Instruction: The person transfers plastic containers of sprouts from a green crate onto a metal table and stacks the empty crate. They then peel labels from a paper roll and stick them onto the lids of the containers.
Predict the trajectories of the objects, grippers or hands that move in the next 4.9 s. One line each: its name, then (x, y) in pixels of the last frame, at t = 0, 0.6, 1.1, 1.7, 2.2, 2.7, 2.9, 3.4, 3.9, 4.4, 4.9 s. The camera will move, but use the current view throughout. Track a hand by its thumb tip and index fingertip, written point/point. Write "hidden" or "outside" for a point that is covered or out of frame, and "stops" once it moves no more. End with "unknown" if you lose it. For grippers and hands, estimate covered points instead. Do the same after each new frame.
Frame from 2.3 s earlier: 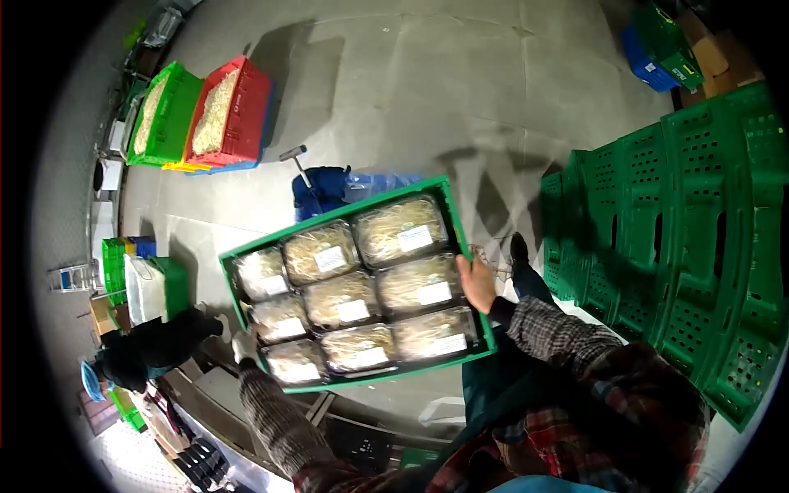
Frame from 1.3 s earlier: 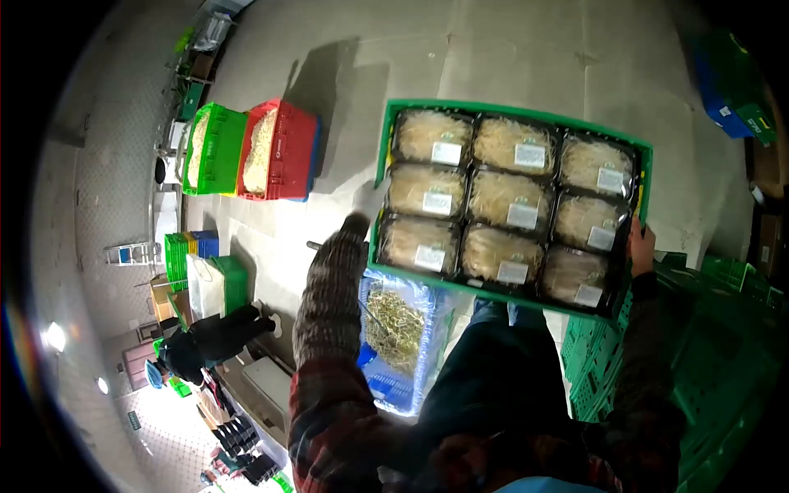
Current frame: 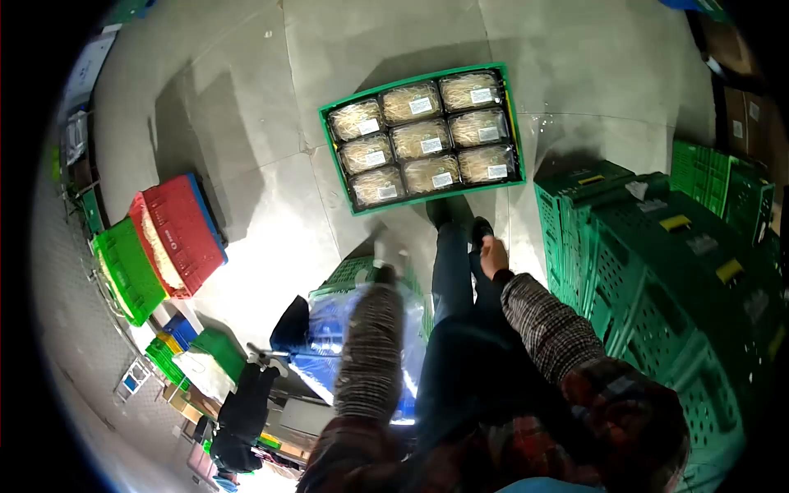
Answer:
green crate with yellow handles: (703, 277) (703, 277) outside outside (423, 441) (366, 412) (365, 402) (352, 399) (355, 398) stops
black container of sprouts: hidden hidden hidden hidden hidden hidden hidden hidden hidden (503, 488) outside
black container of sprouts: hidden hidden hidden hidden hidden hidden hidden hidden hidden (589, 478) outside
left hand: (407, 237)/(409, 234) (437, 328)/(444, 316) (390, 400)/(399, 386) outside outside (460, 473)/(459, 468) (482, 469)/(483, 465) (493, 472)/(498, 466) outside/(585, 492) (594, 486)/(600, 482) outside
right hand: (486, 245)/(486, 238) outside unknown

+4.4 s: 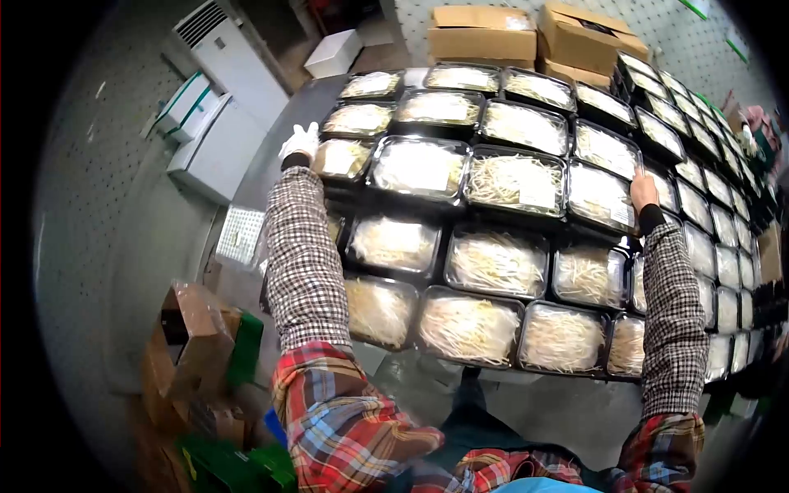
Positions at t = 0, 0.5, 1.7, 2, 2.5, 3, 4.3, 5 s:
green crate with yellow handles: outside outside outside outside outside outside (598, 492) outside
black container of sprouts: (607, 150) (683, 183) outside outside outside stops
black container of sprouts: (602, 197) (629, 276) outside outside outside stops
black container of sprouts: (357, 120) (337, 110) outside (646, 485) stops
black container of sprouts: (339, 158) (289, 100) outside (641, 476) stops
left hand: (311, 125)/(295, 127) (376, 61)/(366, 55) outside outside outside/(597, 492) (612, 488)/(604, 491) (608, 441)/(604, 443) (646, 492)/(653, 476)
right hand: (632, 167)/(633, 177) (756, 313)/(754, 317) outside outside outside outside outside outside

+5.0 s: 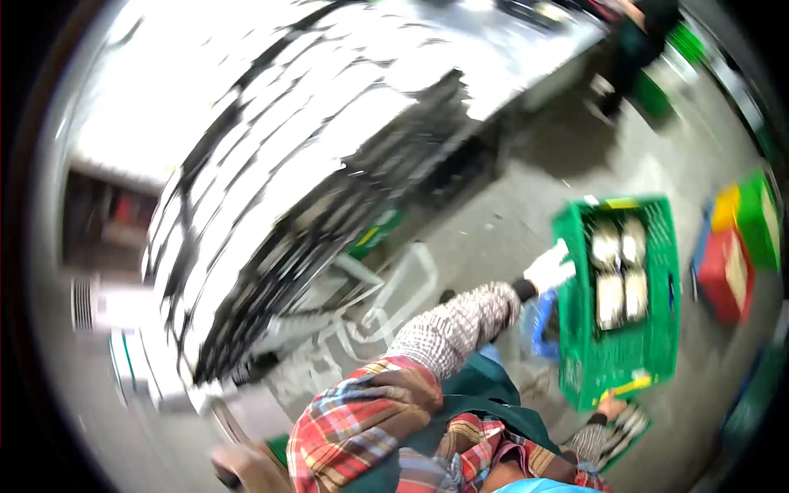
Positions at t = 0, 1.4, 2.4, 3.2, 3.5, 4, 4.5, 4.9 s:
black container of sprouts: hidden (157, 195) (642, 341) stops
black container of sprouts: hidden (188, 238) (617, 349) stops
black container of sprouts: hidden (152, 248) (659, 254) (602, 244) (591, 247) hidden hidden hidden
black container of sprouts: hidden (163, 281) (619, 278) (581, 310) (600, 306) stops
black container of sprouts: hidden hidden hidden hidden hidden hidden (186, 132) (208, 118)
left hand: (572, 270)/(563, 245) (135, 256)/(137, 252) (652, 216)/(650, 212) (598, 215)/(593, 215) (583, 220)/(580, 220) (444, 269)/(453, 246) (160, 252)/(157, 256) (151, 244)/(157, 245)
right hand: (613, 389)/(623, 400) (142, 197)/(147, 192) (628, 319)/(631, 302) (588, 331)/(593, 333) (596, 269)/(598, 274) (593, 260)/(604, 262) (243, 93)/(248, 87) (235, 92)/(244, 89)

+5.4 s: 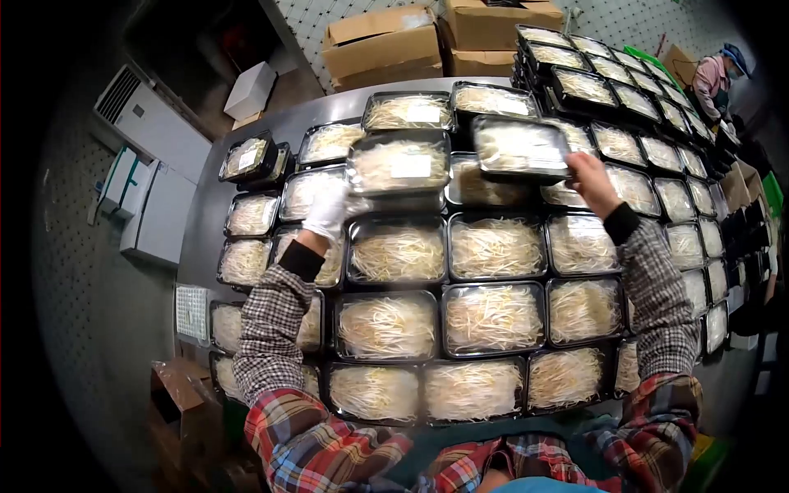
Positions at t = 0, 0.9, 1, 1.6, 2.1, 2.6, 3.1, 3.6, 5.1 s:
black container of sprouts: (397, 164) (524, 89) (673, 142) (682, 466) (672, 471) hidden hidden hidden hidden
black container of sprouts: (416, 180) (464, 160) (604, 205) (669, 456) (668, 464) hidden hidden hidden hidden
black container of sprouts: (520, 147) hidden (699, 477) outside (620, 485) hidden hidden hidden hidden
black container of sprouts: (491, 187) (669, 432) (645, 478) (616, 481) hidden hidden hidden hidden hidden
left hand: (344, 179)/(346, 188) (486, 57)/(469, 27) (644, 132)/(637, 91) (696, 440)/(696, 436) (685, 444)/(691, 441) (619, 450)/(626, 442) (258, 254)/(258, 247) (269, 160)/(262, 156) (589, 479)/(595, 471)
right hand: (569, 156)/(564, 162) (717, 449)/(722, 440) (676, 492)/(680, 487) outside (623, 492)/(617, 491) (639, 455)/(639, 456) (701, 367)/(704, 357) (647, 406)/(653, 398) (620, 481)/(619, 471)

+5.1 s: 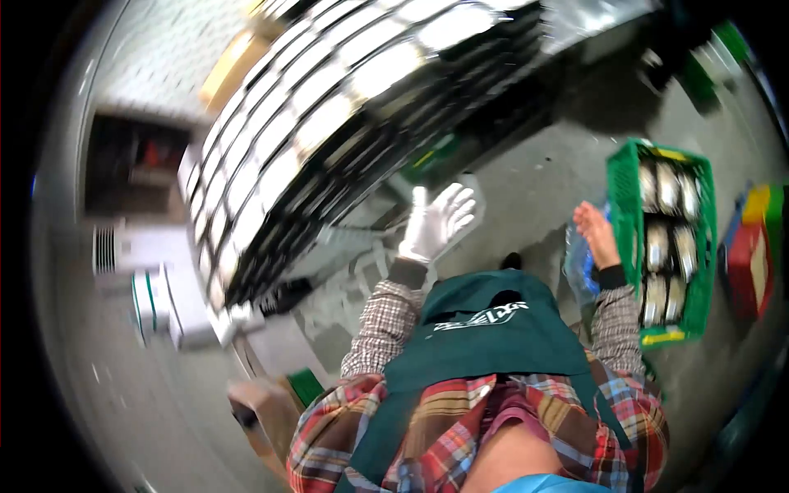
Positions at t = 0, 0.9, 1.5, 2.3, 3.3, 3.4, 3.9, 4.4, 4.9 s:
white paper strip of labels: hidden (337, 240) (298, 274) (242, 458) (211, 348) (212, 343) (207, 317) (209, 314) (202, 319)
white printed label: hidden hidden hidden hidden hidden hidden hidden (193, 275) (206, 265)
left hand: (421, 191)/(460, 190) (332, 235)/(329, 230) (272, 284)/(275, 276) (230, 466)/(229, 467) (211, 353)/(208, 348) (212, 347)/(208, 342) (206, 320)/(203, 314) (208, 314)/(204, 305) (200, 318)/(198, 312)
right hand: (590, 216)/(584, 208) (470, 267)/(472, 264) (339, 277)/(317, 248) (255, 406)/(244, 405) (205, 299)/(209, 294) (207, 299)/(210, 294) (204, 307)/(200, 301) (186, 276)/(189, 274) (190, 309)/(187, 304)

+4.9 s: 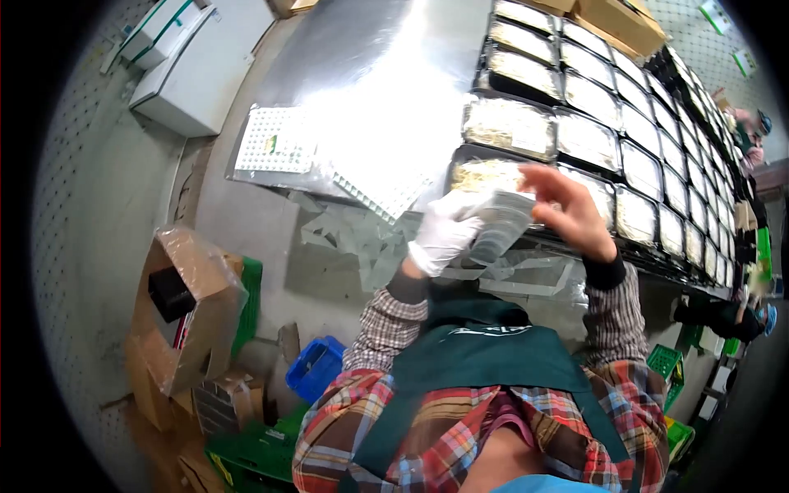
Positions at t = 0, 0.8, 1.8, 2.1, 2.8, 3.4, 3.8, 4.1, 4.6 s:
white paper strip of labels: (499, 224) (521, 200) (549, 168) (544, 153) (583, 165) (608, 144) (610, 162) (609, 162) (636, 156)
white printed label: hidden hidden hidden hidden hidden (673, 82) (617, 32) (603, 43) (675, 56)
left hand: (489, 214)/(491, 196) (520, 203)/(517, 181) (557, 173)/(545, 160) (550, 153)/(539, 142) (584, 164)/(571, 147) (594, 133)/(579, 115) (609, 155)/(601, 148) (607, 159)/(600, 148) (623, 140)/(614, 134)
right hand: (534, 195)/(532, 174) (541, 76)/(548, 71) (542, 44)/(547, 42) (568, 77)/(558, 70) (541, 11)/(546, 14) (618, 112)/(609, 102) (615, 31)/(615, 33) (602, 44)/(606, 41) (648, 121)/(645, 116)

